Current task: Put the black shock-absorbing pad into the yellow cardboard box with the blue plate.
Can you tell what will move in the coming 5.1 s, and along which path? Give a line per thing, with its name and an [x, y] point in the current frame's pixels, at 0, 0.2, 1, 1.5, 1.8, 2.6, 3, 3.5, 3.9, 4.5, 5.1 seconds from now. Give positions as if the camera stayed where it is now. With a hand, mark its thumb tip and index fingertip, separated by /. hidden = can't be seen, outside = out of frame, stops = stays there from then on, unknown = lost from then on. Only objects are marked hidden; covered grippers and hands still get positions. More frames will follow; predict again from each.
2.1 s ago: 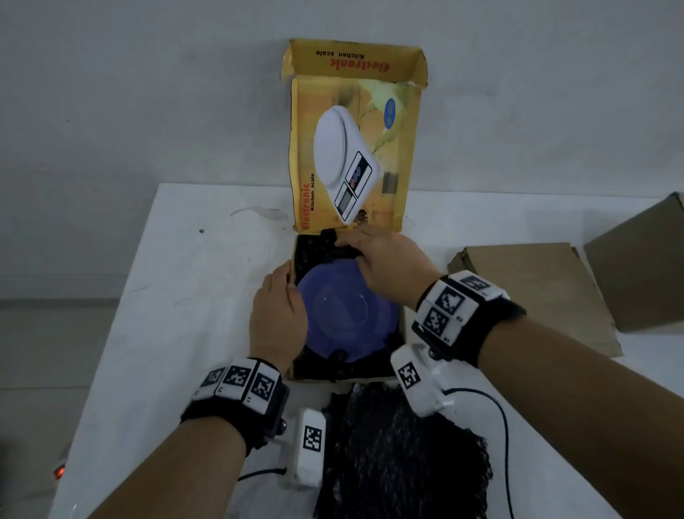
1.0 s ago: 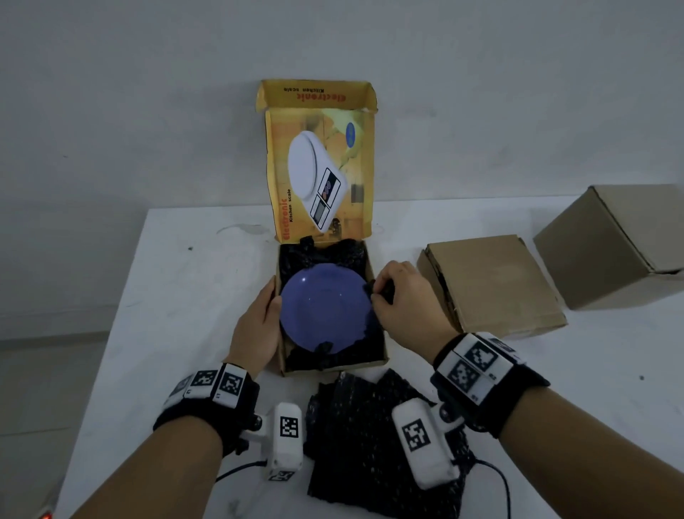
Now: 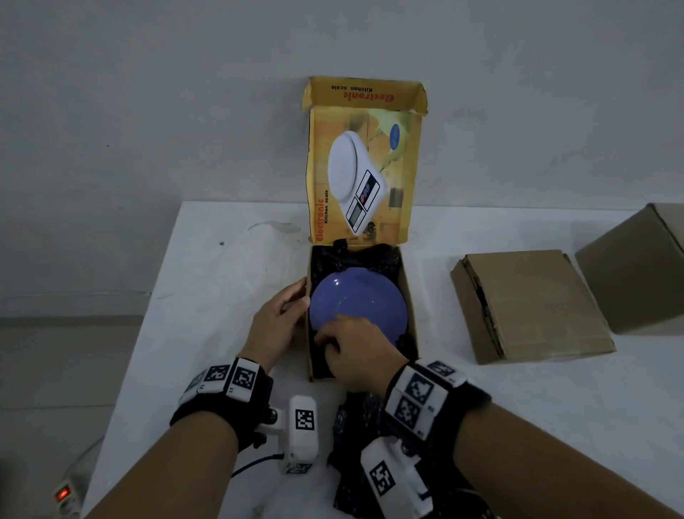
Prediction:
black bubble-wrap pad: [358, 430] [358, 430] [358, 430] [401, 458] [412, 430] [356, 306] [353, 304] [354, 305] [357, 310] [357, 310] hidden
black bubble-wrap pad: hidden hidden hidden hidden [376, 439] [376, 439] [376, 439] [376, 439] [405, 465] [426, 466] [360, 307]
left hand: [309, 296]/[309, 275] [308, 296]/[307, 276] [308, 299]/[305, 275] [311, 296]/[307, 273] [309, 295]/[306, 273] [304, 296]/[306, 277] [307, 297]/[307, 277] [310, 301]/[317, 266] [310, 301]/[308, 278] [309, 299]/[309, 280] [294, 291]/[311, 282]
right hand: [326, 342]/[312, 335] [324, 342]/[320, 327] [375, 356]/[377, 343] [413, 445]/[380, 412] [422, 387]/[423, 377] [347, 316]/[343, 283] [342, 348]/[338, 298] [335, 341]/[357, 289] [373, 399]/[381, 381] [401, 426]/[416, 414] [386, 293]/[431, 289]

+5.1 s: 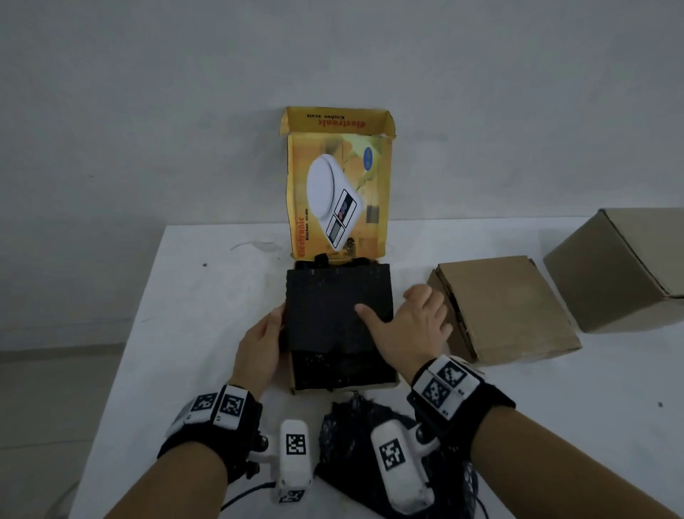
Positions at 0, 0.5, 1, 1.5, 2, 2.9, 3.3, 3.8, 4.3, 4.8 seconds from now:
black bubble-wrap pad: [363, 455] [363, 455] [363, 455] [381, 470] [368, 329] [337, 320] stops
left hand: [275, 306]/[292, 297] [296, 319]/[295, 298] [300, 326]/[294, 298] [298, 322]/[298, 301] [294, 314]/[300, 299] [294, 319]/[290, 294] [297, 327]/[290, 292] stops
right hand: [362, 304]/[405, 297] [319, 358]/[315, 307] [320, 336]/[323, 285] [373, 447]/[338, 398] [371, 296]/[381, 274] [306, 343]/[320, 282] [311, 340]/[326, 281] [315, 325]/[340, 271] [311, 328]/[310, 268] [342, 289]/[343, 253]

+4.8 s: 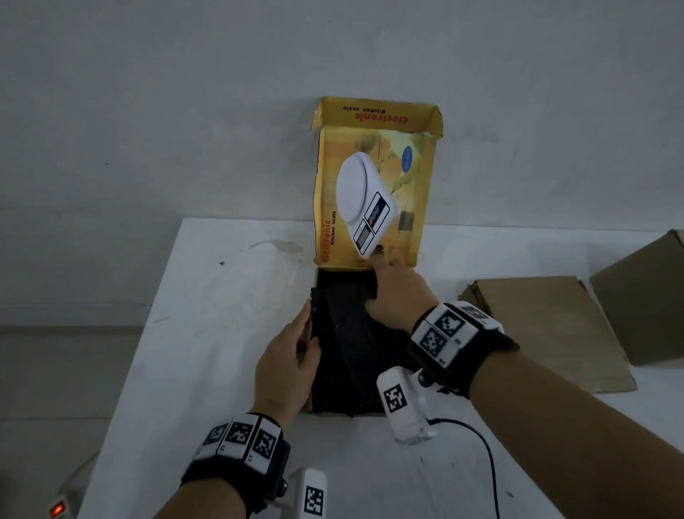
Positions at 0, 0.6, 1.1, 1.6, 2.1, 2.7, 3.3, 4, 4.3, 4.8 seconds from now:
black bubble-wrap pad: [358, 340] [364, 340] [361, 342] [377, 341] [364, 332] [362, 330] [377, 336] [365, 340] stops
left hand: [315, 338]/[309, 298] [313, 340]/[309, 299] [317, 332]/[310, 300] [415, 344]/[402, 292] [409, 392]/[401, 314] [413, 376]/[403, 317] [400, 347]/[368, 279] [315, 362]/[307, 309] [321, 365]/[308, 301] [317, 372]/[315, 305]
right hand: [368, 302]/[370, 261] [400, 395]/[368, 299] [355, 408]/[341, 316] [425, 336]/[419, 336] [416, 342]/[419, 342] [415, 345]/[419, 346] [413, 344]/[418, 345] [409, 351]/[418, 343] [407, 359]/[419, 343] [407, 306]/[404, 302]

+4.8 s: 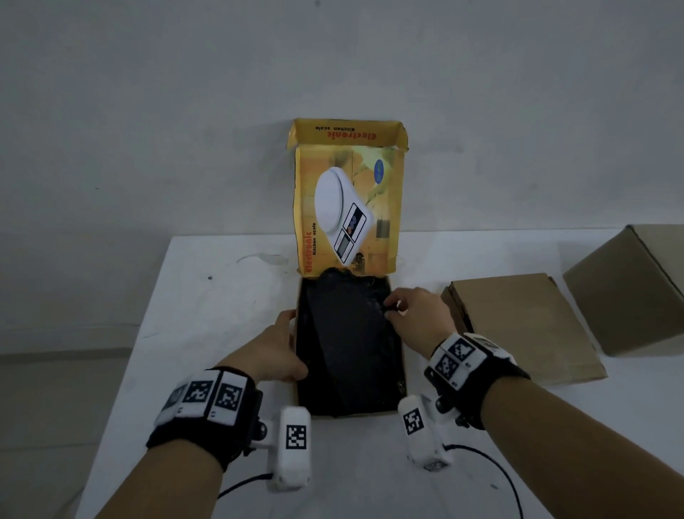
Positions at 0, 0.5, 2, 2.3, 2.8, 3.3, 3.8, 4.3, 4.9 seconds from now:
yellow cardboard box with brown outside: [346, 269] [347, 267] [348, 342] [350, 347] [351, 363] stops
left hand: [303, 377]/[301, 313] [305, 317]/[302, 299] [313, 306]/[311, 298] [318, 339]/[319, 313] [319, 364]/[304, 318] [328, 380]/[298, 315] [352, 387]/[326, 310] stops
right hand: [388, 309]/[384, 305] [390, 251]/[411, 222] [387, 307]/[387, 303] [395, 336]/[396, 321] [399, 358]/[400, 351] [398, 372]/[409, 366] [403, 439]/[410, 422] [409, 449]/[421, 437] [409, 450]/[423, 435]

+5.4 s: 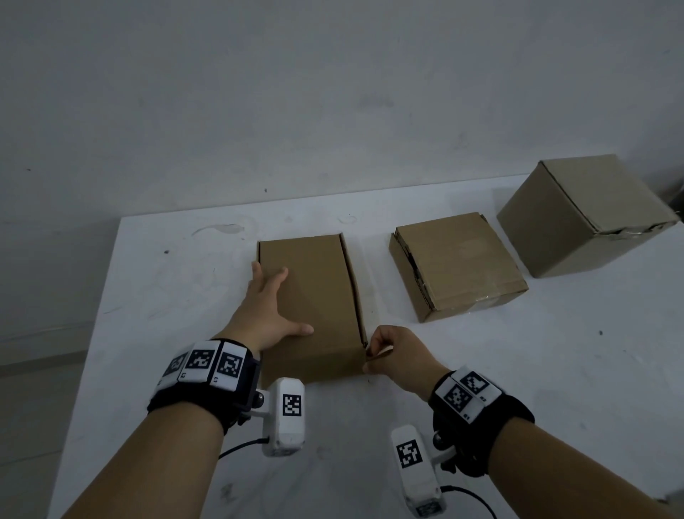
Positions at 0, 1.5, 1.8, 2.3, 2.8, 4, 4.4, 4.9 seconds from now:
yellow cardboard box with brown outside: [311, 307] [310, 301] [310, 296] [306, 291] [305, 296] [305, 294] [305, 292] [307, 288]
left hand: [312, 329]/[284, 265] [312, 329]/[286, 265] [301, 316]/[279, 261] [241, 336]/[248, 341] [260, 365]/[261, 365] [267, 373]/[259, 352] [271, 362]/[260, 285] [275, 337]/[276, 281]
right hand: [364, 370]/[375, 356] [354, 355]/[358, 310] [354, 362]/[359, 313] [316, 356]/[298, 293] [315, 359]/[298, 292] [315, 359]/[299, 292] [319, 360]/[298, 292] [338, 347]/[330, 280]

